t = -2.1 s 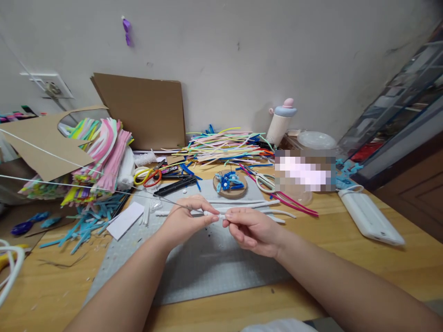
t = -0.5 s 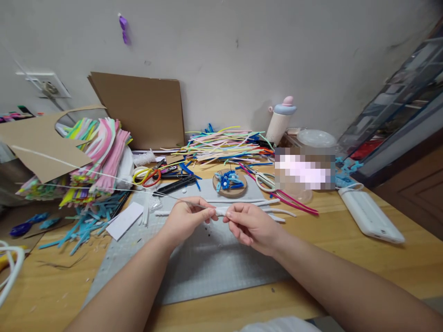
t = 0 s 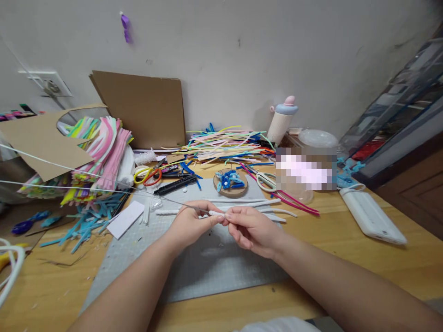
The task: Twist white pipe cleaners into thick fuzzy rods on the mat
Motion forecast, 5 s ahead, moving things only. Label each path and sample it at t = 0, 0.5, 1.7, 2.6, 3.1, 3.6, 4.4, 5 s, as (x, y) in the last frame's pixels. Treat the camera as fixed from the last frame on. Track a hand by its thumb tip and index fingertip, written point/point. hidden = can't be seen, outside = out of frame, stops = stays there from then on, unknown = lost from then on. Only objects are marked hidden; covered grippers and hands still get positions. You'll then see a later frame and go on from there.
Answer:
thin wires with white fuzzy wrapped end: (190, 207) (188, 214) (199, 195) (203, 184) (199, 192) (195, 196) stops
left hand: (224, 216)/(221, 217) (224, 223)/(221, 224) (222, 215)/(221, 220) (218, 209)/(218, 216) (220, 216)/(214, 218) (220, 211)/(222, 211) (217, 220)/(211, 219) (220, 213)/(222, 217)
right hand: (225, 215)/(226, 224) (225, 221)/(226, 231) (225, 215)/(221, 226) (225, 208)/(225, 219) (222, 216)/(223, 228) (221, 220)/(222, 232) (224, 221)/(225, 233) (222, 223)/(222, 235)

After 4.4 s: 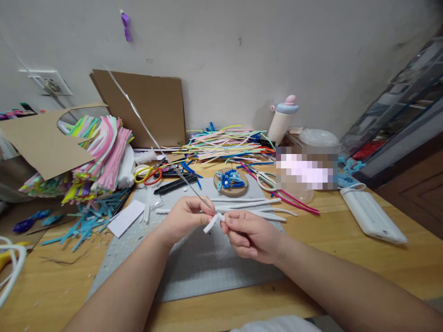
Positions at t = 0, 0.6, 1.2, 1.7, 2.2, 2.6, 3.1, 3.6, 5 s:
thin wires with white fuzzy wrapped end: (197, 194) (195, 195) (199, 188) (195, 196) (190, 203) (202, 184) (198, 190) (200, 188) (198, 196)
left hand: (217, 219)/(212, 218) (221, 211)/(223, 216) (214, 213)/(217, 213) (221, 211)/(218, 206) (213, 204)/(214, 213) (219, 212)/(216, 208) (218, 212)/(216, 215) (215, 208)/(215, 214) (219, 210)/(217, 208)
right hand: (225, 220)/(226, 231) (222, 221)/(222, 234) (227, 213)/(227, 225) (222, 223)/(224, 235) (221, 224)/(222, 237) (230, 211)/(229, 219) (227, 216)/(227, 225) (228, 216)/(228, 224) (225, 215)/(226, 228)

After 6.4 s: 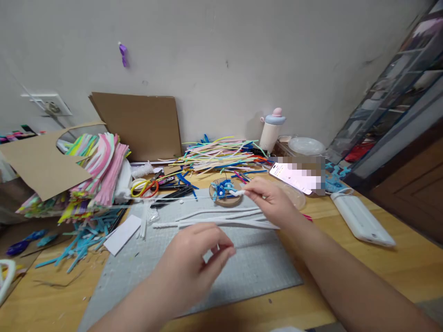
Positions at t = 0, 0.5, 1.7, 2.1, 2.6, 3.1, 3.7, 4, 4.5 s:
thin wires with white fuzzy wrapped end: (204, 200) (235, 210) (175, 237) (184, 236) (187, 237) (185, 239) (182, 251) (183, 250) (183, 254)
white pipe cleaner: hidden hidden hidden hidden (260, 229) (252, 235) (259, 238) (263, 241) (264, 244)
left hand: (230, 249)/(232, 256) (210, 231)/(209, 199) (193, 218)/(192, 221) (201, 233)/(201, 240) (207, 236)/(214, 241) (205, 237)/(207, 229) (208, 240)/(213, 243) (211, 245)/(217, 235) (211, 246)/(214, 250)
right hand: (246, 193)/(240, 195) (275, 166)/(266, 169) (217, 207)/(215, 208) (203, 201)/(201, 203) (234, 220)/(223, 223) (228, 233)/(221, 236) (222, 246)/(216, 244) (221, 242)/(218, 244) (221, 244)/(220, 247)

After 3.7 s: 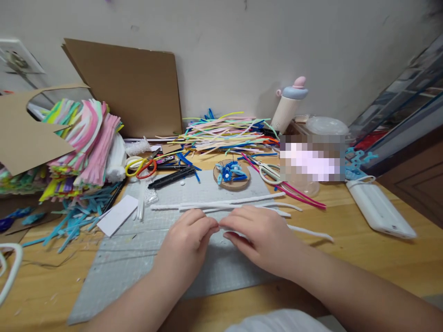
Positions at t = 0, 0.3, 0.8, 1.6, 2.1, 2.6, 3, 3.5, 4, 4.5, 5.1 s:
thin wires with white fuzzy wrapped end: (183, 238) (184, 236) (184, 241) (179, 231) (190, 234) (179, 230) (176, 231) (191, 236) (179, 232) (180, 233) (190, 243)
white pipe cleaner: (276, 227) (279, 231) (280, 235) (270, 237) (261, 214) (259, 222) (254, 238) (260, 214) (256, 230) (254, 231) (261, 231)
left hand: (214, 226)/(218, 229) (217, 231)/(223, 221) (216, 232)/(219, 237) (206, 223)/(211, 225) (215, 237)/(226, 239) (206, 220)/(211, 223) (200, 222)/(204, 228) (216, 238)/(221, 245) (205, 221)/(208, 226) (205, 220)/(205, 225) (218, 235)/(219, 241)
right hand: (230, 234)/(223, 231) (229, 229)/(224, 231) (229, 232)/(227, 235) (230, 248)/(227, 252) (226, 223)/(223, 224) (227, 227)/(221, 232) (224, 245)/(218, 244) (230, 221)/(227, 222) (222, 239)/(217, 241) (226, 234)/(222, 238) (223, 231)/(223, 233)

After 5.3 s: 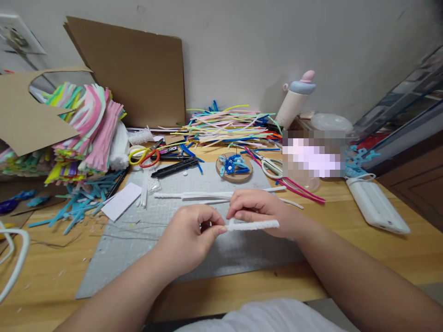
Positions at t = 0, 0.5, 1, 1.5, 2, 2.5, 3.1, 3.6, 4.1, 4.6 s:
thin wires with white fuzzy wrapped end: (194, 230) (184, 221) (190, 223) (193, 230) (186, 222) (187, 220) (192, 223) (188, 218) (193, 228) (185, 221)
white pipe cleaner: (262, 205) (265, 228) (254, 210) (254, 210) (254, 214) (261, 209) (259, 217) (262, 215) (256, 216) (255, 219)
left hand: (224, 227)/(223, 234) (209, 215)/(211, 218) (216, 220)/(219, 222) (221, 225)/(224, 230) (209, 213)/(211, 217) (212, 218)/(215, 224) (217, 228)/(224, 231) (212, 222)/(213, 229) (217, 229)/(221, 235) (210, 208)/(212, 212)
right hand: (234, 217)/(229, 222) (232, 232)/(233, 238) (225, 218)/(222, 217) (228, 220)/(220, 215) (225, 217)/(223, 224) (239, 218)/(229, 219) (227, 226)/(226, 228) (234, 225)/(226, 224) (229, 228)/(228, 233) (225, 220)/(222, 225)

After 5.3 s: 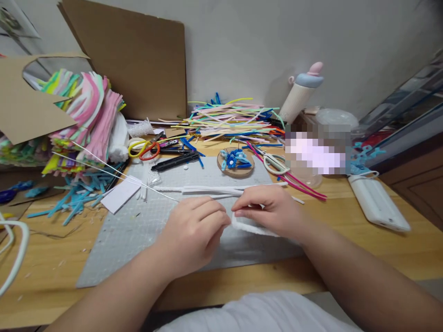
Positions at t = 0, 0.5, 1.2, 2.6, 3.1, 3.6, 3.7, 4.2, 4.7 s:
thin wires with white fuzzy wrapped end: (197, 209) (188, 214) (197, 213) (192, 207) (181, 198) (175, 194) (176, 193) (175, 196) (193, 208)
white pipe cleaner: (263, 201) (259, 216) (260, 211) (264, 201) (247, 208) (240, 195) (243, 196) (238, 194) (232, 225)
left hand: (221, 222)/(230, 225) (212, 209)/(218, 212) (221, 226)/(229, 231) (212, 211)/(221, 216) (204, 200)/(211, 204) (198, 192)/(204, 197) (198, 192)/(204, 197) (196, 193)/(203, 197) (214, 222)/(222, 228)
right hand: (236, 212)/(234, 214) (224, 215)/(223, 222) (231, 221)/(230, 223) (234, 216)/(227, 203) (247, 200)/(241, 200) (249, 193)/(245, 190) (250, 191)/(246, 190) (251, 187)/(246, 190) (228, 227)/(233, 236)

